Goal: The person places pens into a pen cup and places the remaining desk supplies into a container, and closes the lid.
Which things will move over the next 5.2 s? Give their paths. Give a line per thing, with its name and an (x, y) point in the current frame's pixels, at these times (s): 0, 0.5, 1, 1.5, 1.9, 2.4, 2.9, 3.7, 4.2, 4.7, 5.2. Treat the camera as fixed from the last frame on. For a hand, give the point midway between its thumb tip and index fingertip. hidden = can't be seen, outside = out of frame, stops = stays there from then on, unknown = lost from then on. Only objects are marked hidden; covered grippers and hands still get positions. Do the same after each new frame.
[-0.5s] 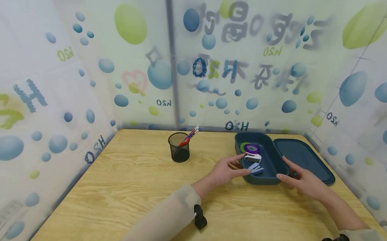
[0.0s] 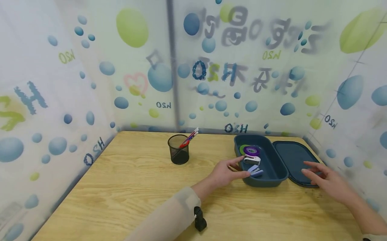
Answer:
dark blue container lid: (299, 162) (299, 162) (299, 162) (302, 163) (303, 161) (307, 159) (308, 157) (307, 150) (304, 145) (299, 144) (290, 143)
right hand: (301, 167) (322, 184) (324, 187) (324, 185) (327, 180) (330, 171) (333, 165) (333, 159) (329, 155) (320, 152) (305, 151)

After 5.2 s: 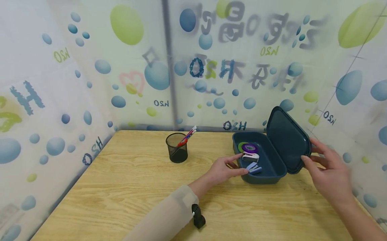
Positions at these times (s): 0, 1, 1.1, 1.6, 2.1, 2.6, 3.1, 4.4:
dark blue container lid: (288, 140) (270, 139) (268, 140) (263, 142) (261, 145) (261, 148) (260, 152) (256, 154)
left hand: (241, 162) (241, 162) (240, 161) (239, 142) (248, 137) (245, 142) (241, 147) (236, 154)
right hand: (303, 148) (277, 157) (275, 157) (267, 160) (260, 165) (263, 164) (281, 163) (276, 165)

